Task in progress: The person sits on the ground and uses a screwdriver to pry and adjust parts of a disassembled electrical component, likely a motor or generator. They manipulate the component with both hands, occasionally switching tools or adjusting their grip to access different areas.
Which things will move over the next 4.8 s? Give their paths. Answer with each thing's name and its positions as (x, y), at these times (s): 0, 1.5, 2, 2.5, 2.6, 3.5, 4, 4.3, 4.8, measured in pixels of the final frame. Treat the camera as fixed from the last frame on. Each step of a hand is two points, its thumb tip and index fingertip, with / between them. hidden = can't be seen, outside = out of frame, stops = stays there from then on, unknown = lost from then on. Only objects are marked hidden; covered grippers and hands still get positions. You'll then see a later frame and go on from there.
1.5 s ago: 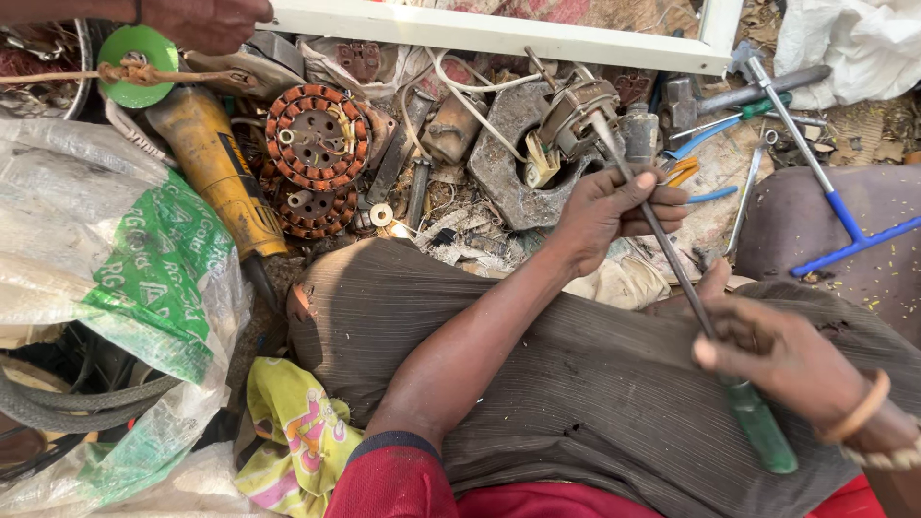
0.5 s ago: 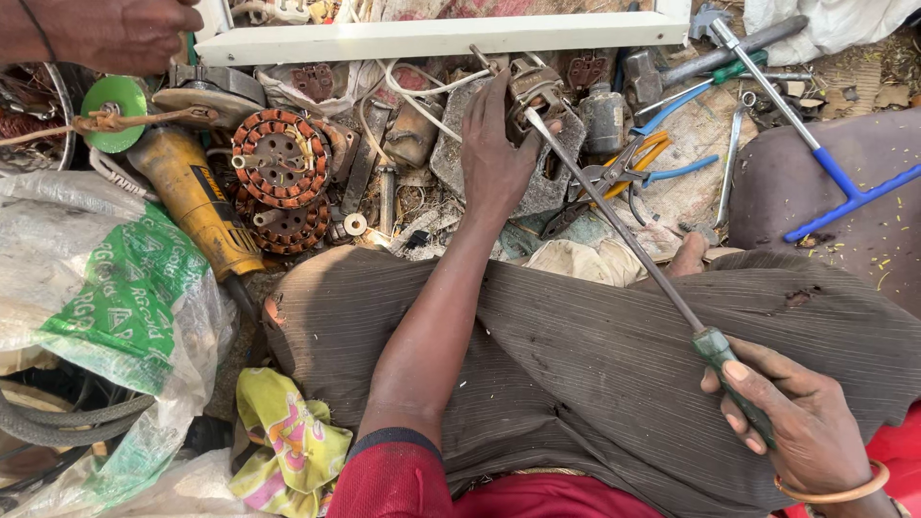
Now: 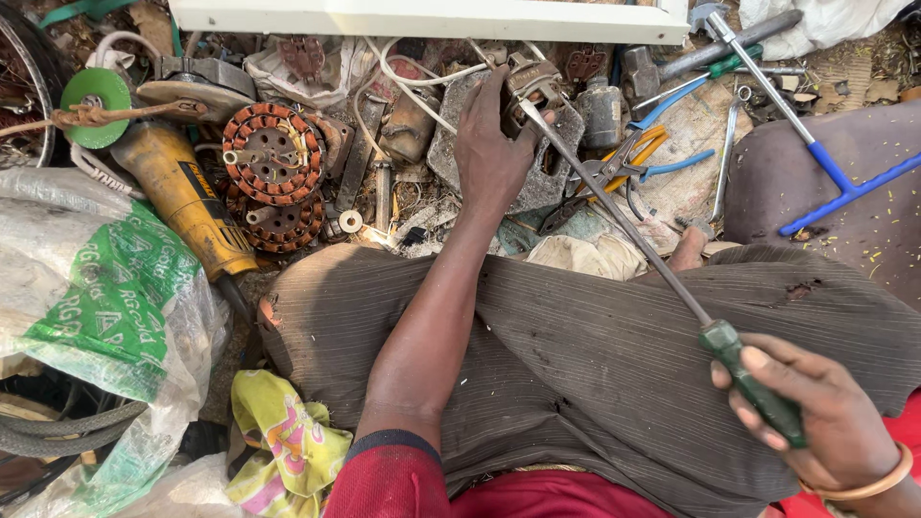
long green-handled screwdriver: (662, 268) (709, 217) (725, 224) (719, 228) (719, 226) (711, 228) (723, 222) (728, 223) (718, 225)
right hand: (742, 356)/(720, 339) (881, 310)/(876, 297) (852, 326)/(870, 315) (873, 323)/(859, 317) (873, 328)/(860, 318) (875, 323)/(851, 323) (852, 328)/(862, 322) (872, 342)/(876, 329) (884, 337)/(875, 317)

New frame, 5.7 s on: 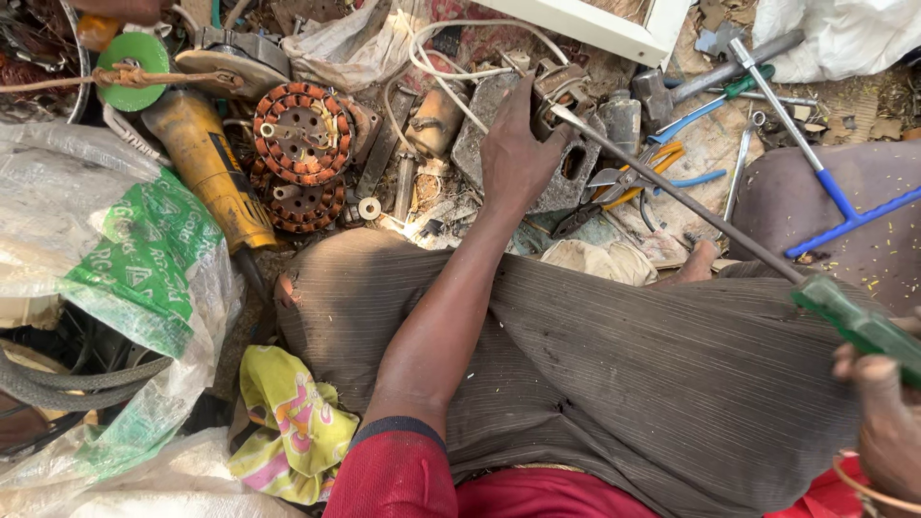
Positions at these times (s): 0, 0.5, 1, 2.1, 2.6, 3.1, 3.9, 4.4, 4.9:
long green-handled screwdriver: (737, 236) (734, 237) (735, 239) (738, 253) (735, 247) (739, 244) (728, 264) (721, 267) (730, 251)
left hand: (571, 131)/(521, 79) (575, 129)/(526, 77) (570, 130)/(523, 77) (565, 132)/(520, 77) (568, 125)/(520, 73) (574, 124)/(521, 76) (599, 138)/(525, 81) (604, 131)/(522, 74) (597, 131)/(521, 76)
right hand: (865, 367)/(879, 360) (876, 342)/(860, 340) (866, 347)/(878, 337) (850, 359)/(881, 347) (879, 355)/(873, 340) (865, 358)/(885, 339) (847, 375)/(862, 362) (842, 376)/(847, 376) (871, 366)/(871, 353)

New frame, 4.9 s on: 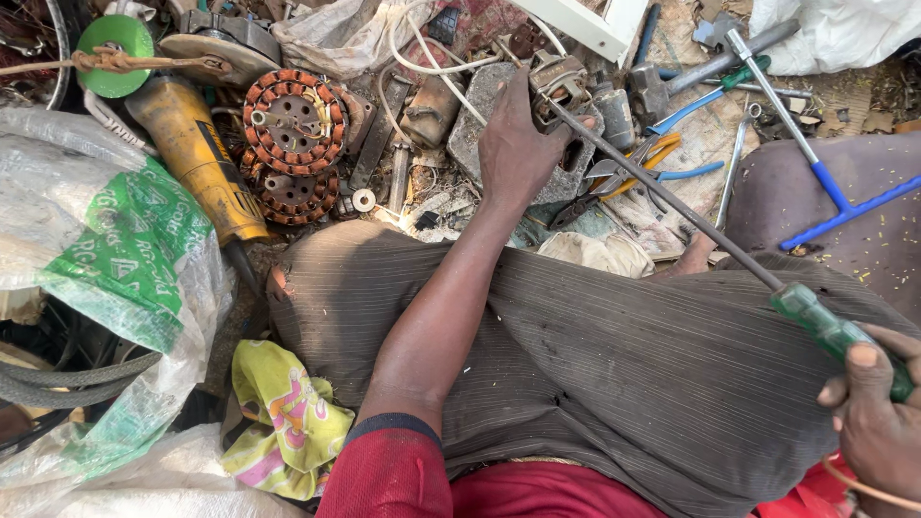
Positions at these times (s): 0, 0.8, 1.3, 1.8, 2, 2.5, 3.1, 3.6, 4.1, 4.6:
long green-handled screwdriver: (727, 246) (729, 258) (715, 255) (718, 261) (680, 244) (706, 277) (691, 275) (686, 257) (681, 263) (673, 273)
right hand: (865, 361)/(864, 348) (837, 373)/(860, 360) (847, 368)/(840, 359) (801, 372)/(843, 364) (756, 367)/(801, 356) (785, 398)/(818, 390) (757, 390)/(799, 390) (758, 374)/(789, 358) (742, 370)/(763, 312) (700, 293)/(681, 308)

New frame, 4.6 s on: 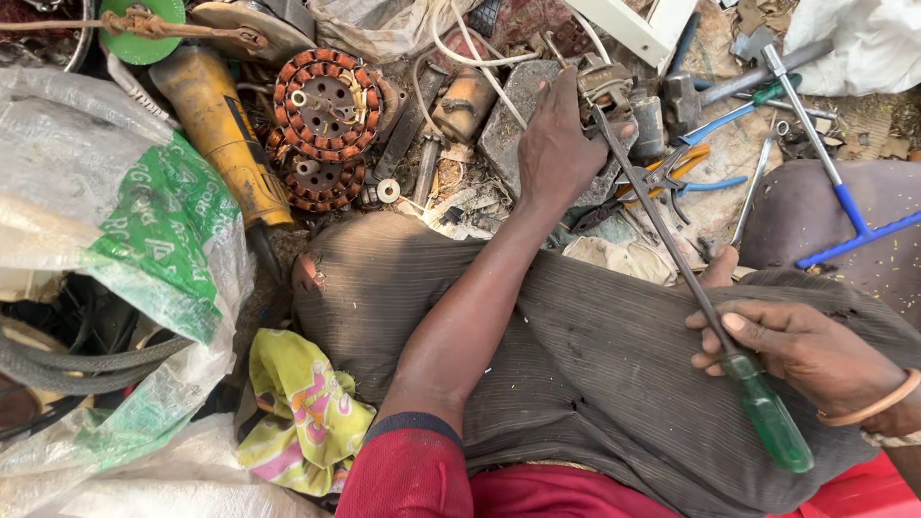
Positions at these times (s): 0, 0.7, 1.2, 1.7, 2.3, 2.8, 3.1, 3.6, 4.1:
long green-handled screwdriver: (698, 292) (713, 296) (704, 289) (704, 288) (716, 287) (710, 276) (719, 282) (744, 295) (747, 279)
left hand: (635, 131)/(565, 69) (633, 133)/(566, 71) (633, 132)/(564, 71) (638, 131)/(568, 67) (635, 132)/(566, 68) (632, 132)/(568, 70) (633, 131)/(568, 68) (606, 130)/(572, 69) (596, 107)/(579, 113)
right hand: (726, 314)/(701, 327) (722, 312)/(701, 310) (702, 317)/(711, 303) (705, 302)/(701, 293) (687, 296)/(696, 278) (691, 274)/(685, 265) (676, 269)/(690, 251) (710, 266)/(705, 267) (737, 234)/(729, 236)

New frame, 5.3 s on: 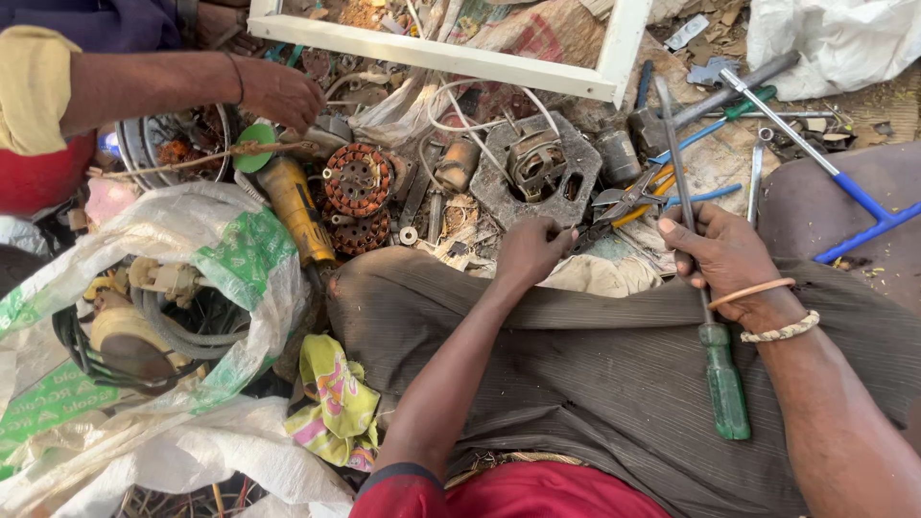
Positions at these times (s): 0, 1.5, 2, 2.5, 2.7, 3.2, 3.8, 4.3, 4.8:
long green-handled screwdriver: (698, 259) (692, 246) (670, 248) (674, 309) (653, 356) (625, 325) (611, 304) (620, 307) (660, 302)
left hand: (577, 228)/(566, 241) (553, 197)/(535, 134) (553, 186)/(523, 131) (564, 194)/(532, 131) (568, 191)/(533, 127) (561, 192)/(530, 130) (561, 187)/(531, 134) stops
right hand: (666, 225)/(668, 225) (670, 228)/(664, 220) (639, 282)/(635, 268) (661, 401)/(676, 321) (667, 458)/(673, 359) (654, 412)/(662, 372) (670, 393)/(648, 372) (679, 390)/(656, 370) (728, 374)/(705, 357)

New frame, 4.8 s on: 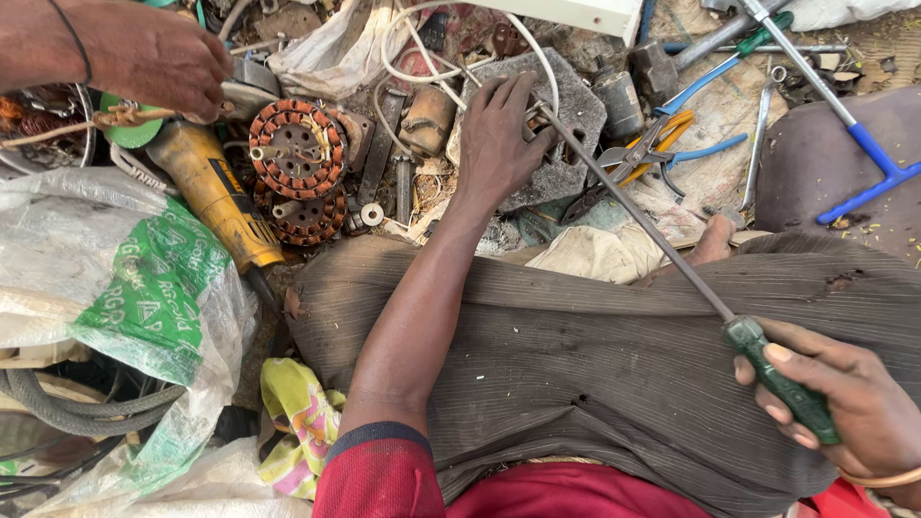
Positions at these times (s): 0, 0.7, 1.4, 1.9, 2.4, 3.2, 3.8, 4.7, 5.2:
long green-handled screwdriver: (686, 270) (686, 271) (702, 241) (696, 255) (687, 248) (714, 227) (711, 232) (728, 233) (725, 225)
right hand: (772, 354)/(738, 328) (782, 349)/(748, 325) (782, 330)/(801, 287) (775, 346)/(795, 311) (763, 346)/(778, 305) (812, 315)/(817, 275) (811, 298)/(789, 265) (827, 284)/(820, 264) (739, 242)/(735, 237)

